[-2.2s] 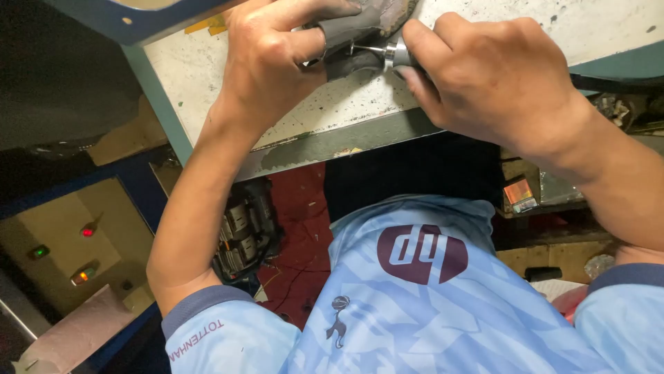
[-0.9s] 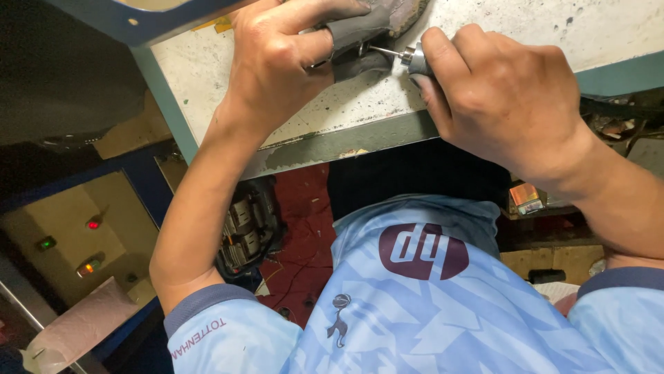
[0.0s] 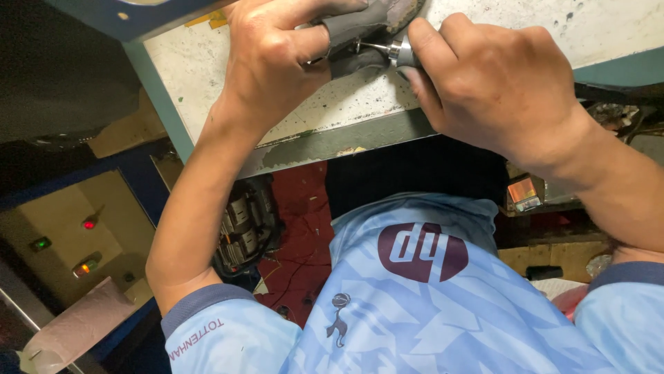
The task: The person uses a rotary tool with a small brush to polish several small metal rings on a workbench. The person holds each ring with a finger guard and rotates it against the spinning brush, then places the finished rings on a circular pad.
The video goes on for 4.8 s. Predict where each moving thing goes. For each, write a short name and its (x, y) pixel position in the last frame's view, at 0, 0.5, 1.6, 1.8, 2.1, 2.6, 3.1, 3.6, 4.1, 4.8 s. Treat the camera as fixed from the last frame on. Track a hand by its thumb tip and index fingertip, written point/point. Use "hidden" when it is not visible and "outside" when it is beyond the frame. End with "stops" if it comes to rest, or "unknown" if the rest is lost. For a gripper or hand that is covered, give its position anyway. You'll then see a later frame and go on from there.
left hand: (380, 36)/(325, 52) (384, 52)/(354, 30) (349, 25)/(340, 36) (365, 24)/(332, 40) (350, 25)/(339, 36) (376, 47)/(335, 37) (323, 31)/(310, 53) (349, 27)/(305, 57) (344, 30)/(307, 56) (352, 31)/(306, 57)

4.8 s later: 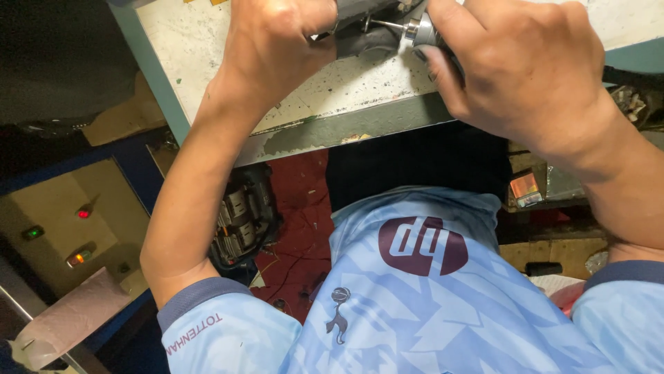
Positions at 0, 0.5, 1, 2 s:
grey rotary tool handpiece with small brush: (427, 30) (500, 29) (506, 19) (513, 15)
left hand: (361, 13)/(312, 39) (326, 17)/(316, 49) (288, 51)/(260, 89) (267, 95)/(257, 72)
right hand: (435, 49)/(451, 18) (486, 32)/outside (499, 24)/outside (506, 15)/outside

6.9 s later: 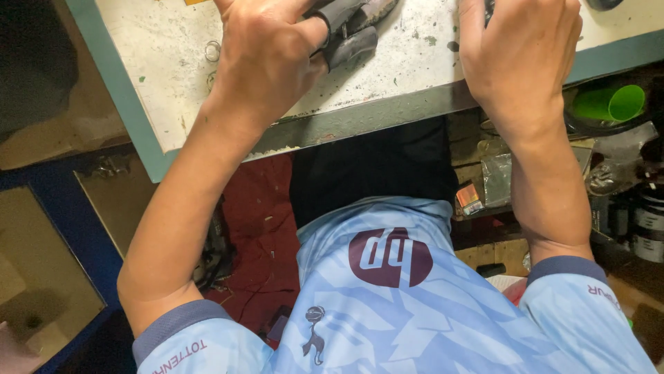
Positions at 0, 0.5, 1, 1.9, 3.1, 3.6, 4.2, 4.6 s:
grey rotary tool handpiece with small brush: hidden hidden (473, 19) (394, 48) stops
left hand: (301, 52)/(290, 53) (301, 57)/(289, 56) (315, 53)/(302, 39) (303, 35)/(301, 43) (305, 42)/(292, 50) (306, 36)/(296, 42) (303, 41)/(292, 49) (300, 39)/(292, 50)

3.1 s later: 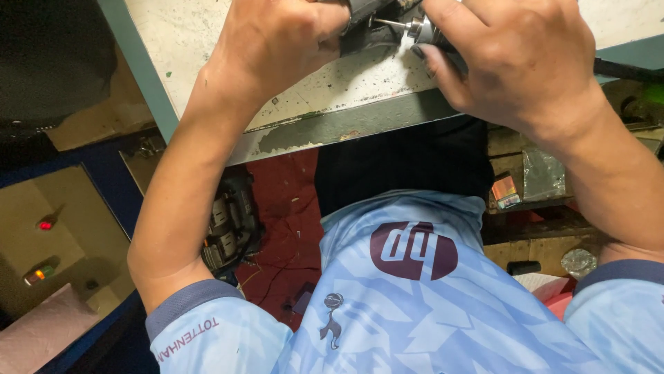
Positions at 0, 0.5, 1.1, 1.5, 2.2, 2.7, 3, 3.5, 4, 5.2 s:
left hand: (325, 27)/(310, 37) (325, 21)/(315, 29) (323, 26)/(310, 36) (320, 24)/(310, 37) (315, 27)/(311, 39) (311, 18)/(308, 35) (313, 22)/(303, 37) (307, 18)/(299, 32) stops

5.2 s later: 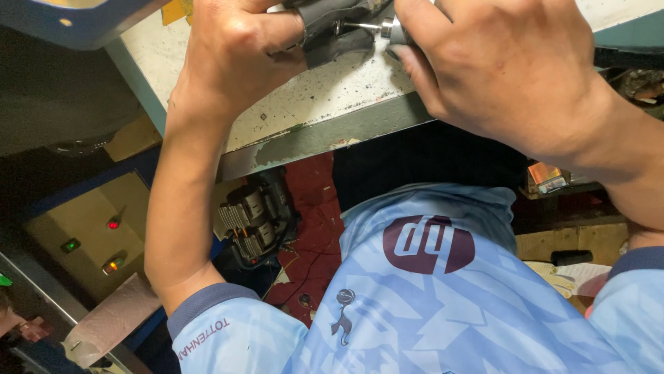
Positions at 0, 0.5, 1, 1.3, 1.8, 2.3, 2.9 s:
grey rotary tool handpiece with small brush: (400, 30) (395, 31) (389, 32) stops
left hand: (284, 29)/(275, 47) (282, 24)/(260, 53) (283, 23)/(273, 45) (281, 23)/(274, 45) (281, 37)/(273, 47) (280, 29)/(272, 43) (272, 31)/(267, 44)

